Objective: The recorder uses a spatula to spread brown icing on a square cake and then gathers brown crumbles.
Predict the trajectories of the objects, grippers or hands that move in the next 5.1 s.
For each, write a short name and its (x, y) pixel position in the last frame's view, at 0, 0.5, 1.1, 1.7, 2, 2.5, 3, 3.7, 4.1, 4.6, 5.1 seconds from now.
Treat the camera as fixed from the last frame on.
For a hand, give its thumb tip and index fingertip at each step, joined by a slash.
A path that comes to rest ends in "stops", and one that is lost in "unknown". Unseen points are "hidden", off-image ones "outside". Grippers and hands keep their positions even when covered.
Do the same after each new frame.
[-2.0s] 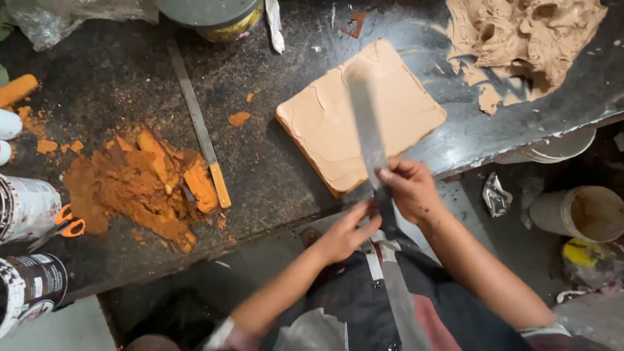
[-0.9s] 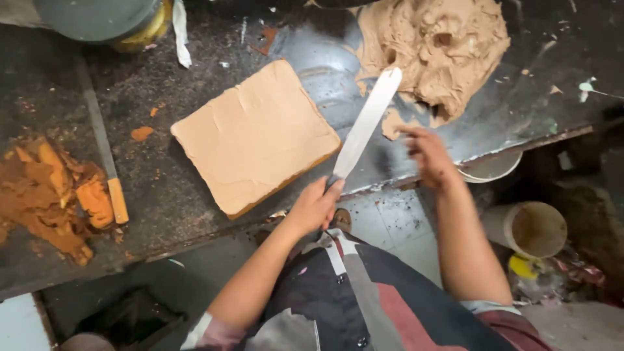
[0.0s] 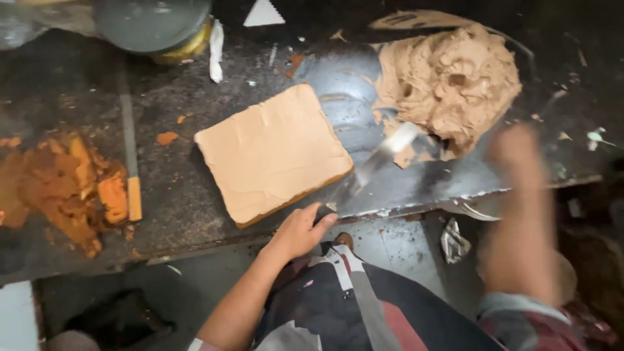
metal icing spatula with black handle: (365, 175) (384, 154) (376, 156) (382, 193) (344, 139) (350, 169) (300, 182) (342, 215) (294, 185) (321, 159) (320, 156)
left hand: (334, 217)/(322, 215) (360, 194)/(340, 195) (362, 188)/(359, 215) (366, 217)/(349, 207) (343, 201)/(336, 188) (272, 238)/(274, 219) (247, 245)/(253, 234) (280, 261)/(277, 248) (267, 233)/(259, 218) (298, 251)/(295, 224) (253, 229)/(251, 220)
right hand: (475, 145)/(474, 134) (399, 188)/(409, 161) (388, 174)/(388, 173) (504, 98)/(510, 83) (379, 170)/(385, 140) (349, 188)/(357, 185) (304, 205)/(311, 203) (342, 188)/(344, 190) (390, 180)/(392, 168) (315, 201)/(328, 173) (320, 188)/(329, 176)

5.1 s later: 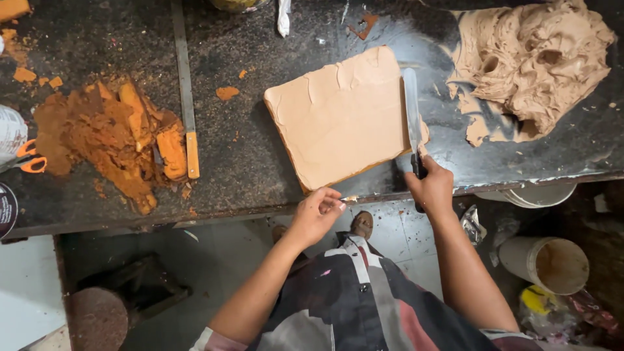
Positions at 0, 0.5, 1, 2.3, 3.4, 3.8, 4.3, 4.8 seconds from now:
metal icing spatula with black handle: (414, 137) (384, 136) (309, 200) (433, 112) (402, 104) (384, 103) (338, 114) (310, 150)
left hand: (343, 206)/(337, 196) (328, 207)/(325, 199) (316, 236)/(319, 231) (384, 234)/(380, 201) (334, 214)/(332, 193) (331, 215)/(330, 194) (320, 217)/(320, 195) (311, 217)/(314, 199)
right hand: (410, 171)/(419, 159) (384, 174)/(392, 162) (349, 233)/(337, 196) (423, 163)/(436, 144) (401, 138)/(410, 128) (388, 133)/(392, 117) (347, 142)/(351, 131) (335, 182)/(332, 166)

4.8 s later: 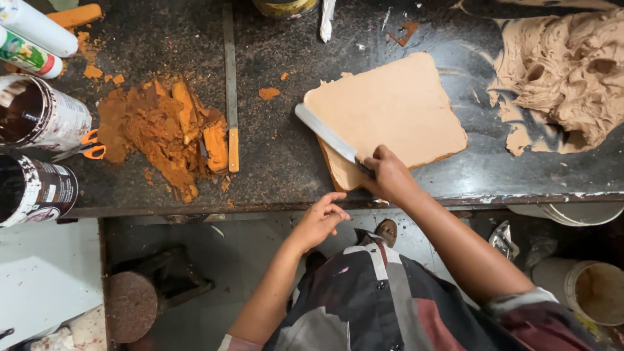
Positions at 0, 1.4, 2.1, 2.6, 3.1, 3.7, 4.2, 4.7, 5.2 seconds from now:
metal icing spatula with black handle: (343, 148) (485, 120) (469, 147) (395, 158) (347, 183) (367, 139) (437, 133) (362, 97) (329, 121)
left hand: (342, 214)/(345, 196) (451, 194)/(439, 188) (352, 201)/(356, 195) (331, 202)/(336, 196) (314, 203)/(321, 194) (371, 215)/(375, 199) (399, 210)/(393, 202) (376, 212)/(371, 188) (313, 216)/(314, 195)
right hand: (366, 181)/(365, 165) (454, 162)/(465, 134) (465, 167)/(475, 166) (403, 182)/(407, 178) (362, 208)/(365, 202) (373, 174)/(376, 184) (546, 150)/(544, 136) (373, 137)/(376, 123) (342, 146)/(341, 136)

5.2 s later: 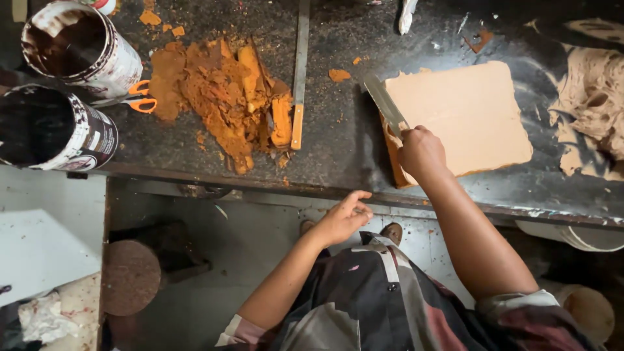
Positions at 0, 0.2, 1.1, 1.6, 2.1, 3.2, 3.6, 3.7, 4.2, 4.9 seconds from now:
metal icing spatula with black handle: (395, 121) (393, 137) (513, 183) (520, 260) outside outside (581, 180) (569, 177) (391, 141) (253, 107)
left hand: (368, 217)/(369, 195) (364, 218)/(367, 197) (365, 225)/(373, 212) (410, 225)/(420, 216) outside (588, 235)/(547, 234) (544, 218)/(527, 241) (536, 216)/(523, 244) (379, 197)/(375, 203) (68, 183)/(72, 192)
right hand: (405, 149)/(403, 138) (401, 160)/(403, 153) (508, 221)/(508, 200) (518, 269)/(519, 255) outside outside (559, 194)/(549, 185) (552, 198)/(543, 193) (562, 117)/(563, 106) (257, 135)/(243, 126)

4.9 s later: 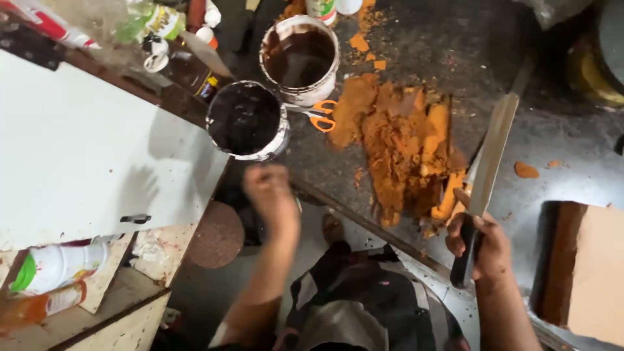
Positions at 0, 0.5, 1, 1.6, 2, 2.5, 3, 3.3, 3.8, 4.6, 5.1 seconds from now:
metal icing spatula with black handle: (484, 190) (456, 181) (503, 160) (414, 189) (428, 208) (455, 189) (426, 153) (418, 158) (437, 165) (533, 250) outside
white tub of chocolate sauce: (299, 60) (299, 60) (299, 60) (299, 60) (299, 60) (299, 60) (299, 60) (299, 60) (289, 48) (454, 75) (569, 191)
left hand: (281, 171)/(275, 177) (303, 83)/(312, 91) (406, 167)/(390, 125) (444, 152)/(456, 128) (443, 149)/(455, 123) (439, 101)/(435, 81) (396, 98)/(411, 100) (413, 108)/(431, 114) (296, 69)/(296, 79) (417, 102)/(407, 78) (519, 186)/(515, 151)
right hand: (476, 220)/(455, 197) (451, 218)/(437, 198) (467, 198)/(470, 179) (406, 191)/(413, 203) (421, 234)/(423, 238) (442, 232)/(462, 222) (410, 199)/(426, 192) (412, 194)/(426, 184) (426, 199)/(438, 188) (525, 269)/(509, 254) outside

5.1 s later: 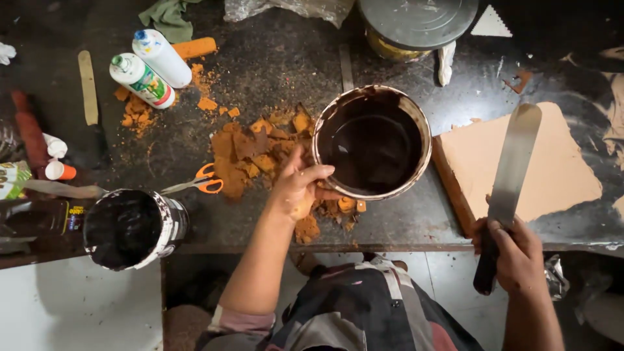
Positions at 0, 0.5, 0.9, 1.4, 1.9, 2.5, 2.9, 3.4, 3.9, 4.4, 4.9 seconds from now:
metal icing spatula with black handle: (505, 198) (546, 196) (552, 222) outside outside outside outside outside outside outside (623, 209)
white tub of chocolate sauce: (371, 142) (401, 192) (443, 197) (508, 181) (595, 153) (575, 152) (578, 152) (599, 150) (609, 144) (579, 131) (487, 120)
left hand: (328, 166)/(320, 139) (354, 206)/(345, 175) (394, 200)/(393, 178) (462, 194)/(446, 172) (567, 179)/(549, 163) (556, 176)/(538, 166) (558, 175)/(541, 169) (577, 175)/(560, 165) (585, 170)/(565, 158) (551, 152)/(526, 146) (468, 148)/(444, 145)
right hand: (492, 222)/(486, 201) (526, 225)/(520, 203) (550, 246)/(534, 234) outside outside outside outside outside outside outside outside/(615, 200)

